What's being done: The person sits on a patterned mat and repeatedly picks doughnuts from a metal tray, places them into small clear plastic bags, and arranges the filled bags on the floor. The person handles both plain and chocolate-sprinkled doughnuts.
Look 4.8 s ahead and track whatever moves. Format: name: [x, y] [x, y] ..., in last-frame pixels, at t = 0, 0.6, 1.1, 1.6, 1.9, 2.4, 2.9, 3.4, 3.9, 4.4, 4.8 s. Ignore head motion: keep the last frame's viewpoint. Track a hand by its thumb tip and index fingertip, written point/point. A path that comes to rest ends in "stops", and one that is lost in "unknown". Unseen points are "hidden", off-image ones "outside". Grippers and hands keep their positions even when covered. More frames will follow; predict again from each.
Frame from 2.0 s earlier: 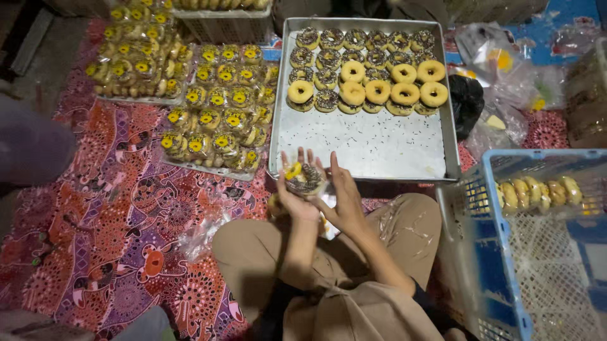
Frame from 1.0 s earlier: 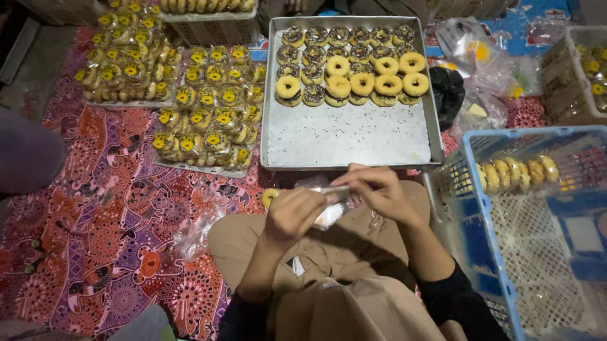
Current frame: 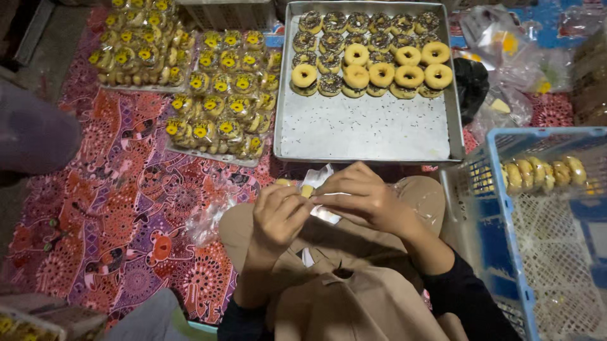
bagged sprinkled doughnut: [306, 192] [303, 195] [304, 199] [315, 202] [306, 224] [275, 229] [281, 189] stops
chocolate-sprinkled doughnut: [303, 76] [303, 76] [303, 76] [303, 76] [303, 76] [303, 76] [303, 76] [303, 76] [303, 76] [294, 99] [304, 150]
clear plastic bag with yellow logo: hidden hidden hidden hidden hidden hidden [319, 215] [326, 193] [243, 163] [251, 148] [297, 155]
left hand: [309, 207]/[309, 201] [307, 215]/[307, 203] [313, 222]/[311, 211] [322, 223]/[321, 208] [293, 213]/[293, 210] [260, 230]/[251, 223] [273, 207]/[265, 201] [323, 199]/[321, 194] [223, 156]/[232, 152] [235, 150]/[247, 134] [276, 152]/[282, 129]
right hand: [329, 212]/[319, 198] [322, 215]/[326, 200] [322, 216]/[325, 202] [330, 213]/[331, 206] [396, 177]/[401, 167] [288, 231]/[285, 235] [326, 213]/[325, 205] [328, 216]/[328, 210] [293, 108]/[293, 105] [302, 128]/[313, 94] [315, 174]/[327, 134]

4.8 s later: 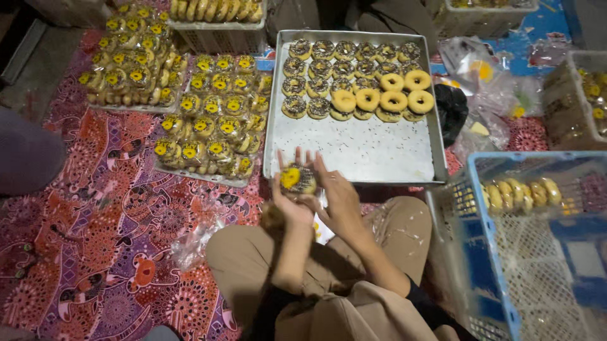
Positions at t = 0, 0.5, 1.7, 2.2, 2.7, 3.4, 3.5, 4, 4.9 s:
bagged sprinkled doughnut: [272, 214] hidden hidden hidden [279, 224] [330, 216] [422, 183] [506, 214] [568, 213]
bagged yellow doughnut: hidden hidden hidden hidden [284, 228] [333, 229] [416, 200] [499, 215] [557, 215]
chocolate-sprinkled doughnut: [300, 181] [325, 251] [273, 221] [280, 225] [276, 218] [326, 203] [431, 166] [521, 211] [520, 230]
clear plastic bag with yellow logo: [294, 180] [324, 244] [273, 221] [280, 225] [276, 219] [324, 203] [429, 167] [520, 211] [520, 230]
blue plastic crate: [543, 251] [543, 251] [543, 251] [543, 251] [543, 251] [543, 251] [543, 251] [543, 251] outside
left hand: [274, 176]/[280, 152] [304, 207]/[316, 204] [255, 226]/[255, 231] [271, 237]/[262, 236] [282, 228]/[287, 218] [341, 270]/[334, 209] [354, 261]/[349, 198] [360, 230]/[358, 213] [563, 234]/[592, 226]
right hand: [312, 199]/[324, 160] [330, 221]/[320, 183] [284, 225]/[284, 226] [281, 231]/[288, 221] [276, 230]/[282, 211] [327, 244]/[327, 196] [408, 210]/[439, 167] [495, 216]/[525, 207] outside

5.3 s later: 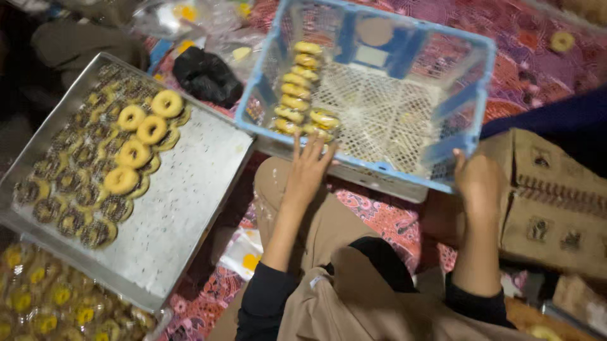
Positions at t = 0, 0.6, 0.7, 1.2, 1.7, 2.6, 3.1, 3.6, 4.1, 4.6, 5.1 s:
chocolate-sprinkled doughnut: [121, 180] [121, 180] [121, 180] [121, 180] [121, 180] [111, 293] outside outside outside outside outside
clear plastic bag with yellow logo: hidden [224, 290] [229, 289] [216, 288] [162, 336] [120, 340] outside [136, 337] outside outside outside
blue plastic crate: [370, 98] [291, 217] stops
left hand: [333, 173]/[335, 144] [200, 335]/[191, 335] outside [214, 293]/[217, 292] outside outside/[100, 339] outside outside/[115, 340] outside outside/[96, 333] outside
right hand: [458, 146]/[476, 149] [226, 287]/[221, 283] [230, 280]/[226, 277] [235, 301]/[227, 297] [210, 334]/[185, 332] [128, 296]/[107, 256] outside/[114, 309] [142, 340]/[120, 302] outside/[102, 330] outside/[113, 321] outside

